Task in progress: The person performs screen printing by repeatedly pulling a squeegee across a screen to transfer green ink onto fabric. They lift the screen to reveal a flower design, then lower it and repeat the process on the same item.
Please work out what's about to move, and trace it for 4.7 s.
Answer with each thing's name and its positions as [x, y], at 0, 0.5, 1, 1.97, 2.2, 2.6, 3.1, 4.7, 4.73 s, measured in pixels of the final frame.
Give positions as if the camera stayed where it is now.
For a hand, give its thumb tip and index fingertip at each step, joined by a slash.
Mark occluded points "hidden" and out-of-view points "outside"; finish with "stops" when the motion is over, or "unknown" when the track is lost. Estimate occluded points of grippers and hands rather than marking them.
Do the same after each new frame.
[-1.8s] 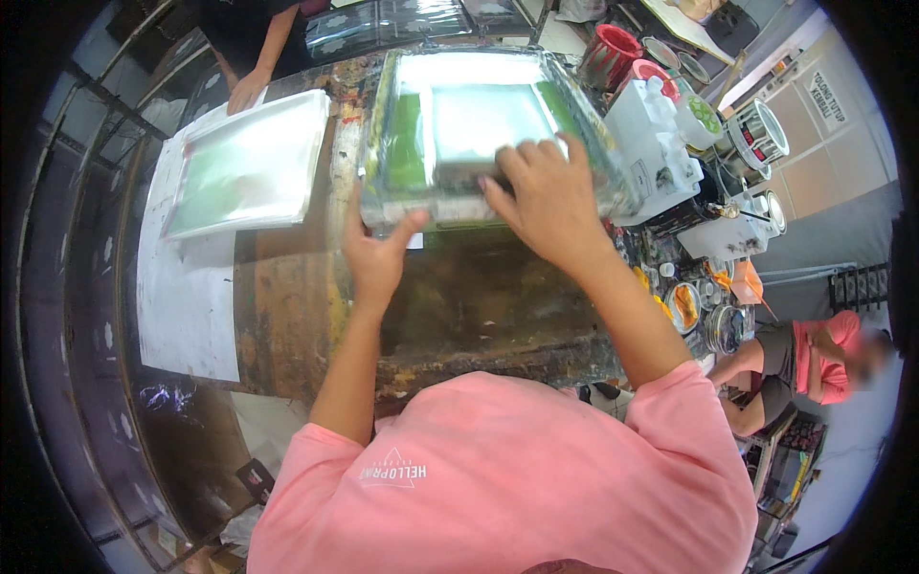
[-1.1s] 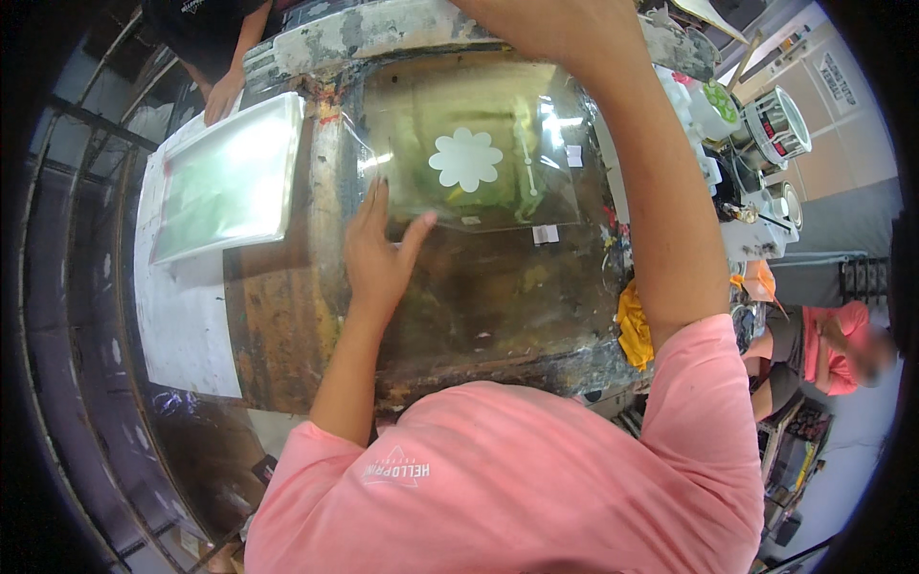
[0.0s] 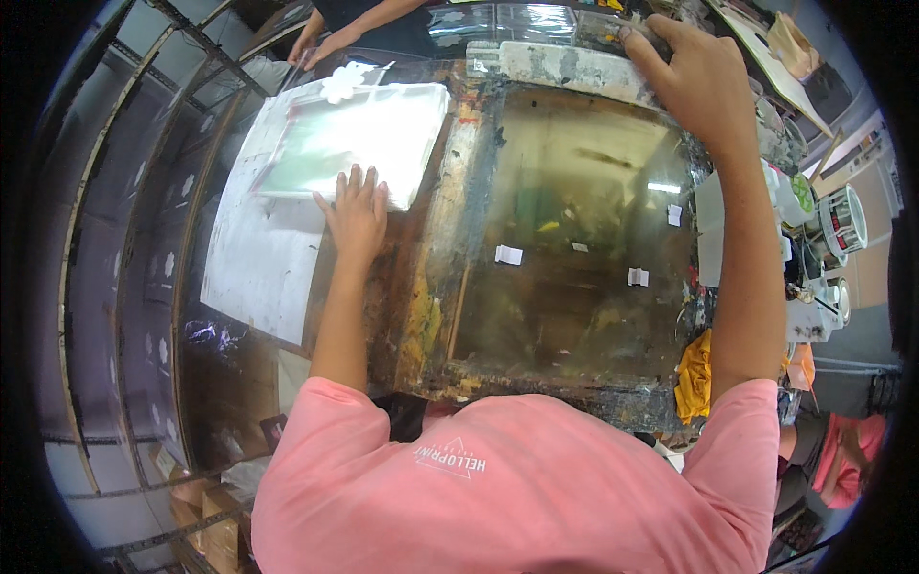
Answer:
screen printing frame with green mesh: [589, 60] [577, 56] [588, 72] [595, 139] [588, 174] [592, 182] [592, 182] [597, 48] [600, 51]
wooden squeegee: [635, 34] [637, 39] [629, 69] [612, 125] [592, 226] [578, 227] [581, 105] [636, 29] [638, 26]
clear plastic sheet: [352, 143] [396, 151] [574, 192] [582, 212] hidden hidden hidden [600, 169] [591, 165]
left hand: [382, 187]/[366, 169] [477, 178]/[467, 172] [633, 315]/[626, 239] [540, 189]/[499, 147] [528, 265]/[492, 214] [520, 290]/[485, 229] [525, 288]/[482, 218] [516, 179]/[487, 147] [500, 174]/[472, 143]
right hand: [628, 39]/[649, 24] [630, 33]/[662, 52] [629, 30]/[656, 50] [606, 125]/[633, 102] [590, 239]/[605, 223] [571, 244]/[589, 229] [578, 115]/[593, 110] [631, 17]/[661, 43] [632, 20]/[662, 45]

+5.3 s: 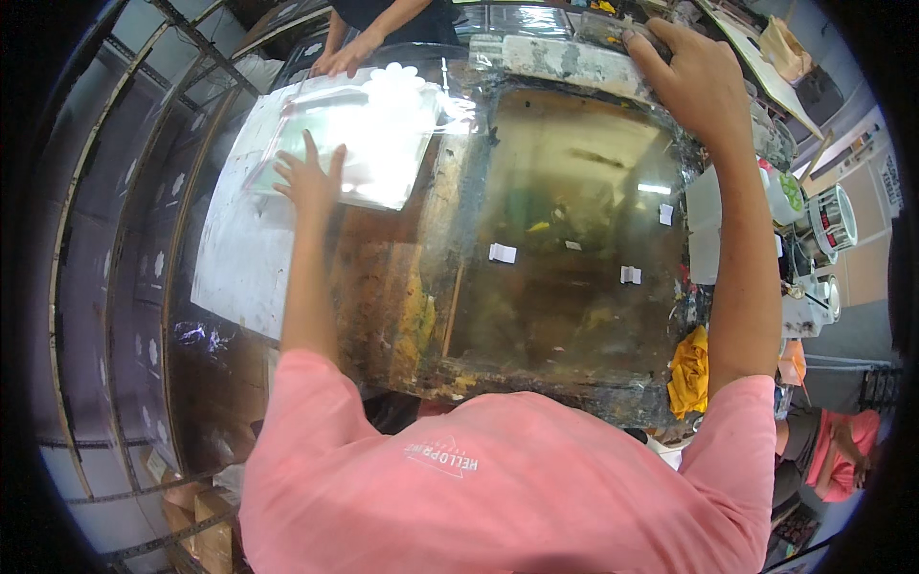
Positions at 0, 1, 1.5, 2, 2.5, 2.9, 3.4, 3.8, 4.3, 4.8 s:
screen printing frame with green mesh: [589, 57] [590, 69] [592, 73] [590, 111] [586, 176] [586, 176] [586, 176] [586, 176] [606, 108] [595, 50]
wooden squeegee: [632, 34] hidden hidden hidden [572, 258] [570, 160] [571, 128] [579, 237] [626, 79] [629, 26]
clear plastic sheet: [391, 98] [365, 40] hidden hidden hidden hidden hidden hidden hidden hidden
clear plastic sheet: hidden [526, 184] [577, 199] [587, 199] [587, 199] [587, 199] [587, 199] [587, 199] [587, 199] [596, 172]
left hand: [345, 151]/[308, 136] [595, 290]/[581, 218] [638, 315]/[627, 238] [546, 179]/[505, 150] [515, 280]/[478, 229] [514, 289]/[477, 227] [516, 283]/[475, 221] [518, 265]/[475, 211] [516, 234]/[470, 177] [526, 182]/[498, 152]
right hand: [629, 39]/[646, 30] [624, 37]/[650, 52] [627, 28]/[654, 52] [619, 82]/[642, 80] [564, 274]/[577, 254] [564, 176]/[574, 162] [568, 137]/[578, 127] [573, 241]/[597, 227] [607, 76]/[634, 77] [618, 20]/[648, 39]

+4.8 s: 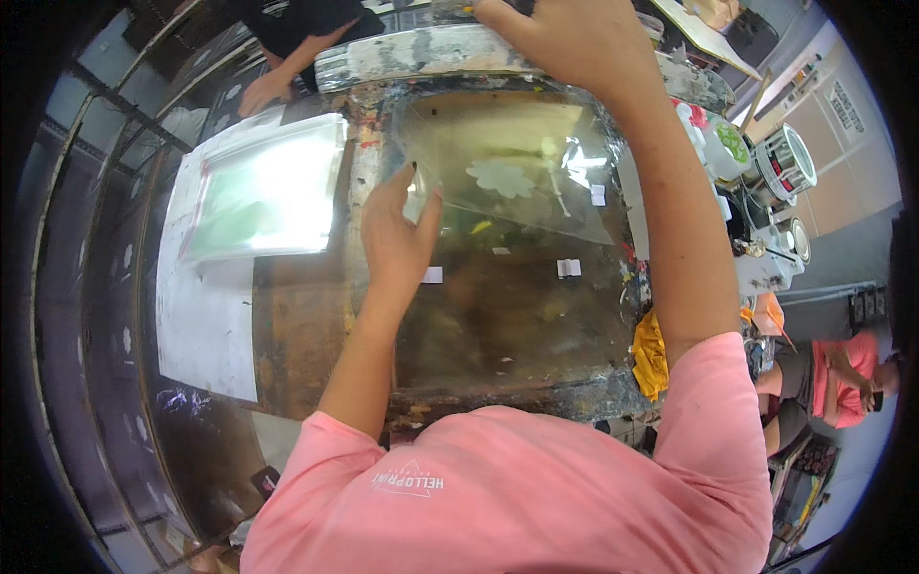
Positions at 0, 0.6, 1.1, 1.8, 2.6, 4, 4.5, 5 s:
screen printing frame with green mesh: [481, 43] [464, 56] [470, 61] [478, 67] [480, 64] [501, 178] stops
wooden squeegee: [503, 9] [499, 21] [505, 24] [495, 35] hidden [500, 244] [491, 198] [479, 110]
clear plastic sheet: [500, 177] [315, 154] [259, 108] [259, 108] hidden hidden hidden hidden
clear plastic sheet: hidden hidden [262, 195] [387, 193] [493, 204] hidden hidden hidden
left hand: [436, 199]/[403, 174] [259, 195]/[232, 182] [312, 230]/[298, 212] [502, 260]/[471, 211] [585, 307]/[559, 231] [456, 295]/[405, 241] [453, 306]/[403, 247] [453, 303]/[397, 242]
right hand: [485, 6]/[531, 18] [494, 28]/[523, 3] [500, 33]/[530, 13] [485, 33]/[532, 39] [480, 12]/[526, 23] [503, 253]/[510, 238] [494, 214]/[496, 192] [475, 116]/[485, 105]

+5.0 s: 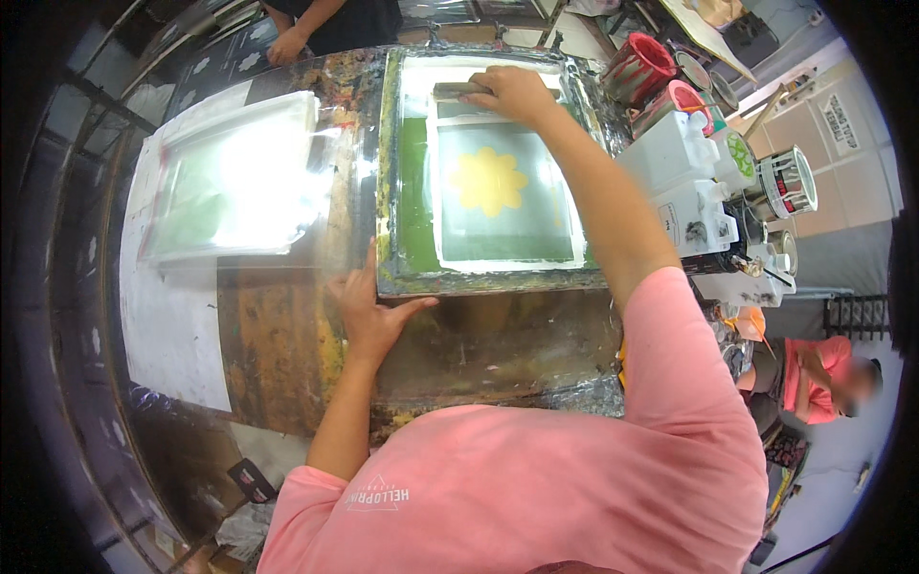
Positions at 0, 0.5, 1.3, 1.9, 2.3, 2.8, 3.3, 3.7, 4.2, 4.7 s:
screen printing frame with green mesh: [491, 169] [491, 169] [508, 53] [479, 33] [471, 26] [473, 41] [487, 47] [476, 51] [495, 58] [487, 152]
wooden squeegee: [468, 90] [492, 246] [523, 8] outside outside [535, 2] hidden hidden hidden [508, 176]
clear plastic sheet: hidden hidden [516, 207] [414, 179] [251, 144] [208, 83] [208, 83] hidden hidden hidden
clear plastic sheet: hidden hidden hidden hidden hidden [227, 195] [455, 188] [482, 197] [482, 194] [483, 264]
left hand: [435, 304]/[374, 238] [432, 293]/[375, 237] [451, 288]/[385, 234] [318, 198]/[277, 174] [194, 213]/[157, 209] [313, 233]/[314, 204] [543, 302]/[525, 222] [577, 310]/[554, 230] [577, 312]/[560, 232] [437, 246]/[384, 187]
right hand: [464, 97]/[475, 85] [488, 254]/[508, 232] [525, 4]/[567, 28] outside [528, 5]/outside [533, 10]/outside [522, 1]/[559, 18] outside/[565, 12] outside/[568, 21] [503, 194]/[521, 160]

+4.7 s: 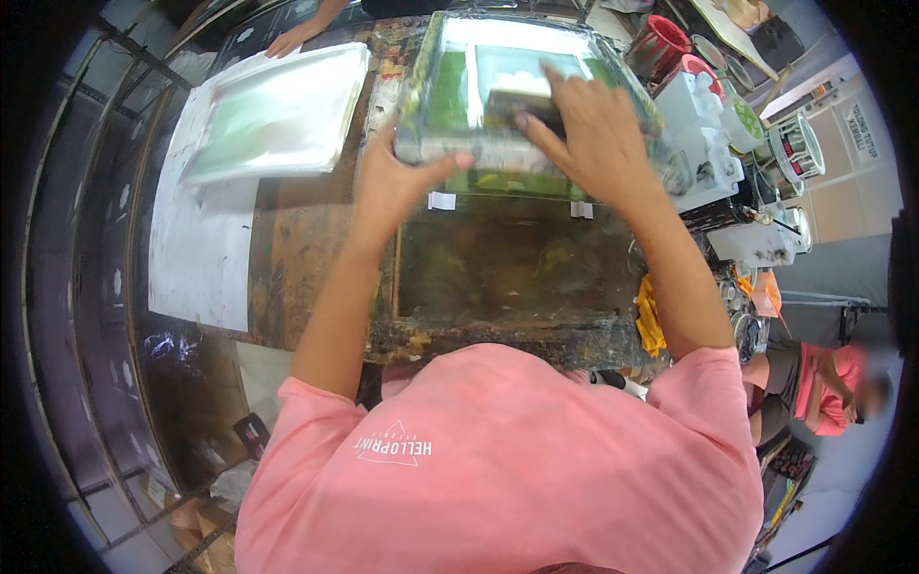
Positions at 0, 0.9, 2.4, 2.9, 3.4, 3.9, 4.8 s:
screen printing frame with green mesh: [517, 95] [521, 124] [537, 5] outside [507, 2] outside [519, 8]
wooden squeegee: [534, 108] [500, 72] outside outside outside outside hidden
clear plastic sheet: [510, 182] [510, 182] [510, 182] [455, 91] [319, 73] [318, 7] hidden
clear plastic sheet: hidden hidden hidden hidden hidden [268, 116] [509, 143]
left hand: [470, 155]/[426, 116] [461, 236]/[416, 176] [480, 215]/[429, 172] [373, 114]/[337, 99] [288, 138]/[252, 122] [280, 132]/[284, 129] [585, 245]/[562, 170]
right hand: [530, 119]/[546, 97] [498, 77]/[511, 71] outside outside outside outside outside

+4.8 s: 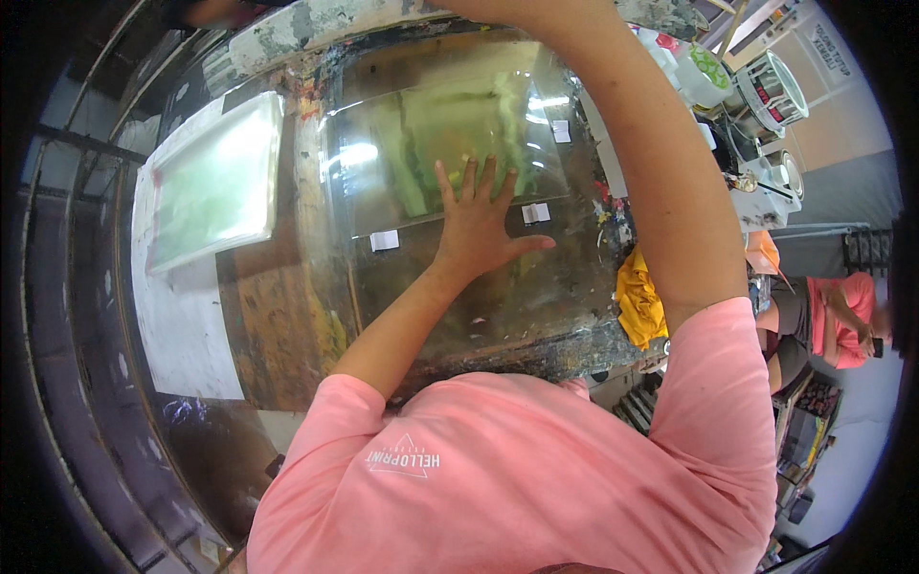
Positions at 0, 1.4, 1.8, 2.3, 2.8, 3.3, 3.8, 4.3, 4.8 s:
screen printing frame with green mesh: [402, 11] [452, 123] [452, 123] [452, 123] [452, 123] [456, 95] [418, 11] [413, 8] [455, 105]
wooden squeegee: hidden [457, 187] [445, 159] [423, 46] [457, 173] [449, 130] outside outside [446, 141]
left hand: [549, 247]/[510, 169] [412, 248]/[354, 207] [417, 268]/[366, 230] [418, 266]/[350, 213] [415, 257]/[353, 213] [365, 188]/[302, 160] [425, 244]/[359, 207] [415, 219]/[348, 185] [386, 209]/[343, 170]
right hand: outside [458, 201]/[471, 177] [446, 176]/[454, 155] [414, 58]/[430, 45] [451, 190]/[472, 168] [436, 137]/[459, 110] outside outside [435, 152]/[451, 104]

